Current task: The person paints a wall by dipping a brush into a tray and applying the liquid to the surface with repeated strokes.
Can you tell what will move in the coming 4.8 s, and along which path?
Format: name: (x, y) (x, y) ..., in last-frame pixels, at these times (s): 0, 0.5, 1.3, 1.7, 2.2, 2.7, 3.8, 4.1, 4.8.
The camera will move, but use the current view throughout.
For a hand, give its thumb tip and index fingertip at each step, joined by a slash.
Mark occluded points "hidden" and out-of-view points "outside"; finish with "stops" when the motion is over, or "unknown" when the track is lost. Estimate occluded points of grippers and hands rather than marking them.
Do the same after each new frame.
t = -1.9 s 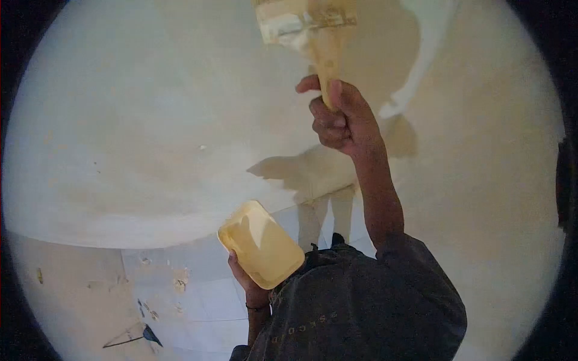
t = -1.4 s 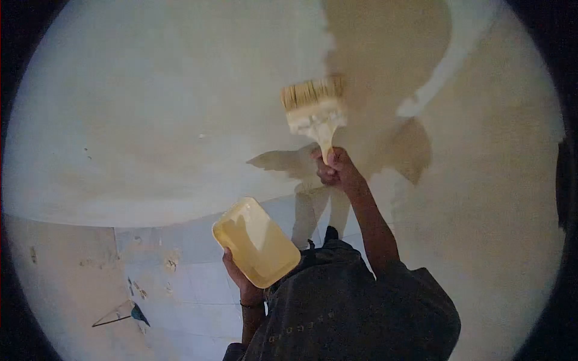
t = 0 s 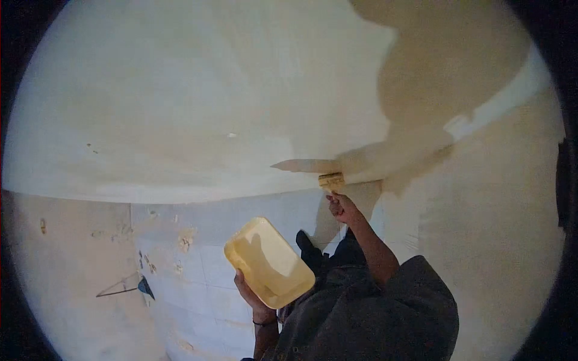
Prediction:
wide paintbrush with red handle tip: (331, 183) (351, 168) (340, 163) (333, 196) (334, 191) (328, 196) (363, 86) (355, 161) (342, 197)
yellow rectangular paint tray: (269, 263) (271, 264) (273, 266) (268, 261) (259, 262) (265, 262) (259, 249) (267, 244) (279, 244)
left hand: (235, 271)/(247, 253) (233, 263)/(255, 246) (236, 268)/(255, 251) (231, 263)/(247, 248) (223, 264)/(238, 250) (226, 260)/(249, 243) (226, 249)/(248, 232) (233, 243)/(252, 228) (246, 243)/(259, 230)
right hand: (332, 192)/(327, 197) (375, 220)/(347, 227) (351, 204)/(333, 200) (338, 216)/(327, 221) (333, 195)/(326, 200) (342, 222)/(328, 230) (375, 156)/(346, 149) (364, 197)/(347, 195) (341, 199)/(334, 206)

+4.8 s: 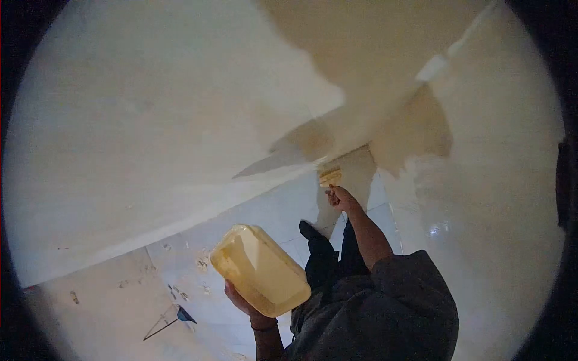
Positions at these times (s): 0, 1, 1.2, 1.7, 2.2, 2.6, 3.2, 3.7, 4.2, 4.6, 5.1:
wide paintbrush with red handle tip: (331, 179) (269, 154) (224, 99) (310, 170) (325, 175) (327, 165) (315, 173) (116, 163) (286, 165) (329, 183) (330, 181)
yellow rectangular paint tray: (260, 271) (249, 275) (243, 284) (242, 284) (239, 277) (243, 276) (245, 280) (242, 289) (241, 288) (250, 292) (247, 293)
left hand: (223, 281)/(235, 262) (213, 286)/(224, 263) (209, 291)/(222, 269) (206, 291)/(219, 272) (204, 291)/(216, 270) (211, 292)/(218, 271) (211, 285)/(223, 269) (209, 295)/(220, 277) (210, 300)/(221, 278) (216, 303)/(228, 280) (215, 299)/(227, 279)
right hand: (329, 182)/(324, 191) (356, 285)/(301, 251) (293, 205)/(261, 192) (326, 205)/(315, 198) (322, 179)/(321, 187) (327, 178)/(332, 181) (325, 200)/(325, 205) (266, 310)/(251, 220) (308, 207)/(309, 210) (332, 193)/(330, 200) (342, 225)/(334, 223)

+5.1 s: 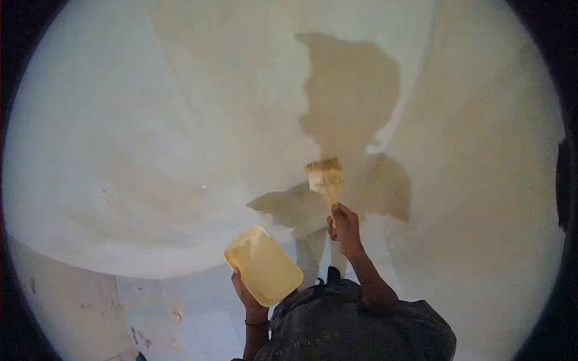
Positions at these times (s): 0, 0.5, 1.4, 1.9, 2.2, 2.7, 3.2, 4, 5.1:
wide paintbrush with red handle tip: (327, 181) (241, 60) (390, 23) (321, 59) (344, 41) (331, 73) (324, 156) (314, 199) (312, 53)
yellow rectangular paint tray: (264, 265) (264, 264) (261, 263) (261, 267) (257, 266) (255, 262) (263, 255) (267, 258) (247, 266)
left hand: (234, 269)/(248, 254) (234, 265)/(251, 251) (231, 265)/(248, 251) (231, 265)/(249, 251) (228, 264)/(246, 251) (225, 262)/(241, 249) (232, 255)/(248, 241) (238, 260)/(252, 248) (220, 266)/(236, 252)
right hand: (334, 207)/(329, 212) (297, 74)/(293, 51) (437, 45)/(436, 35) (364, 109)/(362, 76) (365, 107)/(376, 69) (344, 127)/(357, 92) (334, 200)/(340, 175) (324, 218)/(327, 204) (327, 107)/(325, 73)

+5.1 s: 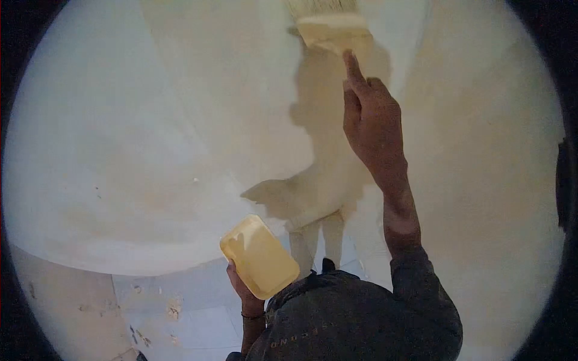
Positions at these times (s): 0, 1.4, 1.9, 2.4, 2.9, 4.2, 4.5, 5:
wide paintbrush with red handle tip: (336, 34) (325, 200) (327, 181) (274, 240) (255, 244) (243, 251) (246, 244) (254, 243)
yellow rectangular paint tray: (259, 257) (276, 242) (276, 252) (272, 239) (259, 242) (242, 247) (244, 239) (252, 234)
left hand: (230, 258)/(246, 243) (244, 244)/(258, 230) (247, 256)/(259, 242) (248, 247)/(265, 232) (236, 248)/(254, 234) (220, 254)/(236, 239) (224, 245)/(237, 233) (234, 241)/(244, 234)
right hand: (349, 89)/(349, 55) (328, 217)/(328, 206) (335, 210)/(335, 193) (304, 268)/(294, 246) (279, 271)/(276, 246) (274, 265)/(255, 249) (270, 254)/(250, 240) (268, 249)/(254, 240)

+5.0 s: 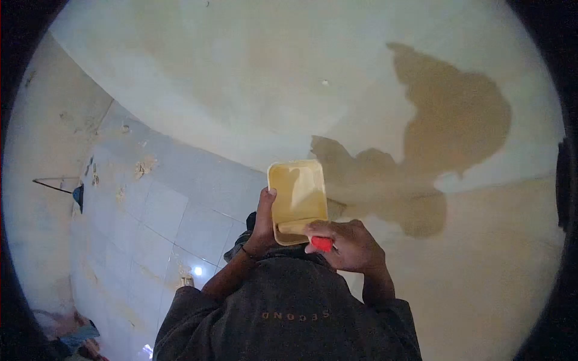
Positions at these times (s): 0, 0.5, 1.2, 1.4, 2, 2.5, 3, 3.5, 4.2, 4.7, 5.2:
wide paintbrush with red handle tip: (303, 230) (307, 217) (308, 191) (308, 185) (345, 165) (361, 211) (371, 224) (366, 240) (367, 240) (462, 220) (502, 192)
yellow rectangular paint tray: (298, 201) (303, 202) (299, 191) (296, 182) (324, 192) (331, 224) (331, 227) (334, 239) (330, 249) (322, 253) (322, 247)
left hand: (271, 190)/(288, 189) (273, 187)/(295, 186) (267, 177)/(301, 174) (263, 166)/(298, 166) (299, 168)/(314, 173) (306, 203)/(324, 203) (307, 207)/(324, 209) (310, 217)/(331, 223) (304, 231)/(318, 232) (296, 234)/(322, 232) (299, 229)/(320, 223)
right hand: (312, 252)/(310, 230) (313, 235)/(315, 214) (316, 230)/(322, 205) (315, 244)/(323, 220) (335, 234)/(350, 214) (340, 270)/(360, 264) (359, 278)/(379, 275) (347, 292)/(365, 283) (362, 283)/(378, 270) (453, 246)/(469, 241) (496, 219)/(511, 208)

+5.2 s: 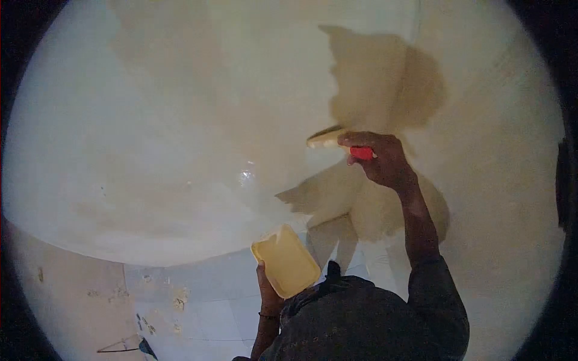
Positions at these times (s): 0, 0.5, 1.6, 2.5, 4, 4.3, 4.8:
wide paintbrush with red handle tip: (332, 140) (299, 80) (296, 47) (317, 170) (330, 202) (329, 196) (309, 176)
yellow rectangular paint tray: (286, 261) (285, 250) (277, 237) (269, 246) (248, 225) (243, 225) (241, 218)
left hand: (260, 261)/(277, 249) (260, 249)/(276, 236) (253, 237)/(265, 229) (245, 247)/(259, 236) (224, 233)/(238, 221) (220, 237)/(234, 224) (218, 227)/(230, 219)
right hand: (356, 153)/(347, 140) (326, 97)/(318, 74) (333, 105)/(340, 93) (331, 204)/(329, 193) (342, 184)/(347, 184) (336, 198)/(336, 200) (313, 180)/(314, 182)

